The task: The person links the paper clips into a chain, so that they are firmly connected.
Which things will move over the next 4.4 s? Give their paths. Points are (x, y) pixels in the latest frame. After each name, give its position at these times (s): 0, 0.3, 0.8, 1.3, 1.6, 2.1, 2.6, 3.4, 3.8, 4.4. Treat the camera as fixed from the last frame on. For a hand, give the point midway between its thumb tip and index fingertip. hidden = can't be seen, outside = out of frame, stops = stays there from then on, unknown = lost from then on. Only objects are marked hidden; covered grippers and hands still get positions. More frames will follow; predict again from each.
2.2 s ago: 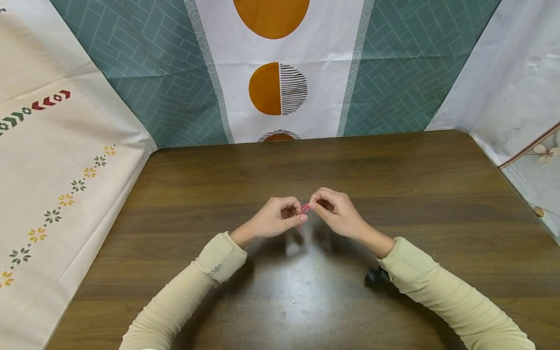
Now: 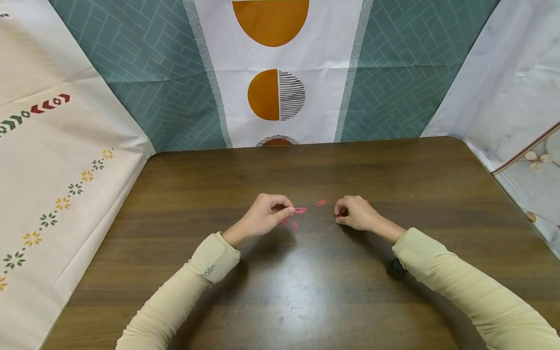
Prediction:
pink paper clip: (338, 215) (338, 214) (338, 215) (325, 214) (319, 212) (304, 212) (302, 208) (303, 208) (305, 208) (308, 208)
right hand: (334, 219) (335, 218) (336, 220) (325, 217) (322, 215) (309, 218) (304, 215) (306, 213) (309, 212) (312, 209)

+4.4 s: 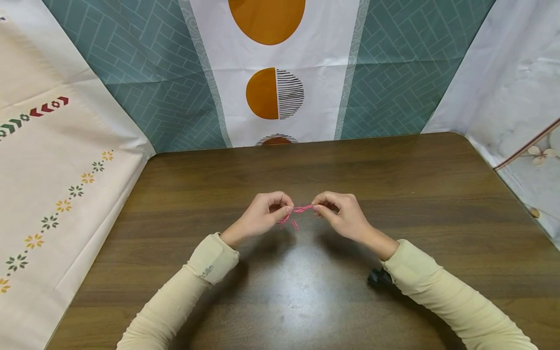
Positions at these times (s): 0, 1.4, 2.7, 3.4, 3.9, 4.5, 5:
pink paper clip: hidden hidden (341, 200) (341, 200) (342, 200) (340, 201) (330, 201)
right hand: (311, 208) (305, 211) (341, 200) (340, 200) (341, 201) (342, 203) (332, 202)

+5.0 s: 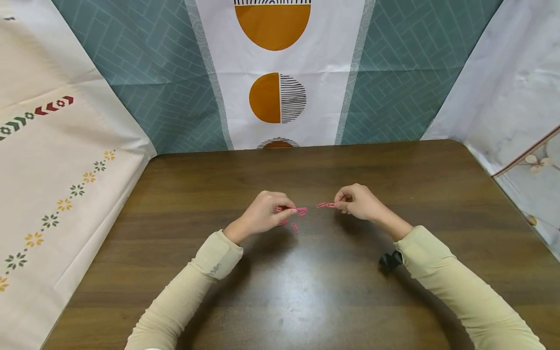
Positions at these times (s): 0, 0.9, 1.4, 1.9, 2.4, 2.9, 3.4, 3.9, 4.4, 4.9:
pink paper clip: (331, 205) (308, 208) (303, 208) (302, 208) (306, 209) (309, 209) (305, 208) (302, 210) stops
right hand: (333, 206) (311, 210) (306, 209) (306, 209) (309, 210) (314, 210) (308, 209) (304, 211) (307, 211) (313, 207)

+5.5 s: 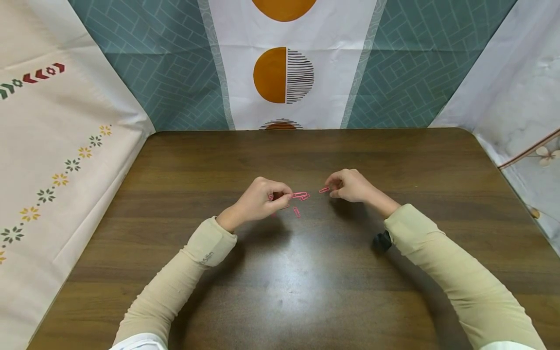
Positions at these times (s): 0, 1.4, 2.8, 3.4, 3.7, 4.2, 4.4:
pink paper clip: (325, 190) (324, 191) (323, 189) (317, 193) stops
left hand: (286, 199) (289, 200) (294, 200) stops
right hand: (327, 190) (319, 190) (326, 192) (317, 196) stops

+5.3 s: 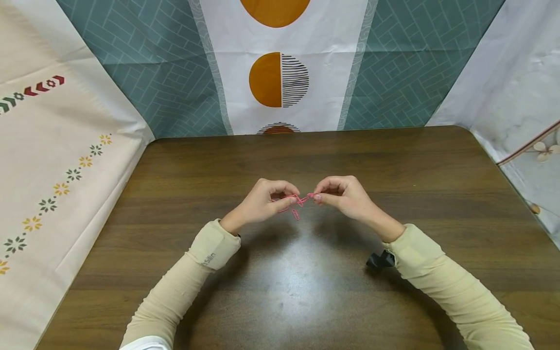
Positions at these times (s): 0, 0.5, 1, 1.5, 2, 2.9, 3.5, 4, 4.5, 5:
pink paper clip: (311, 195) (311, 193) (307, 193) (305, 191) (306, 193) (306, 198) (303, 198) (298, 197) hidden hidden
right hand: (312, 198) (312, 198) (310, 194) (307, 194) (309, 196) (307, 198) (315, 191) (327, 183) (309, 199) (303, 201)

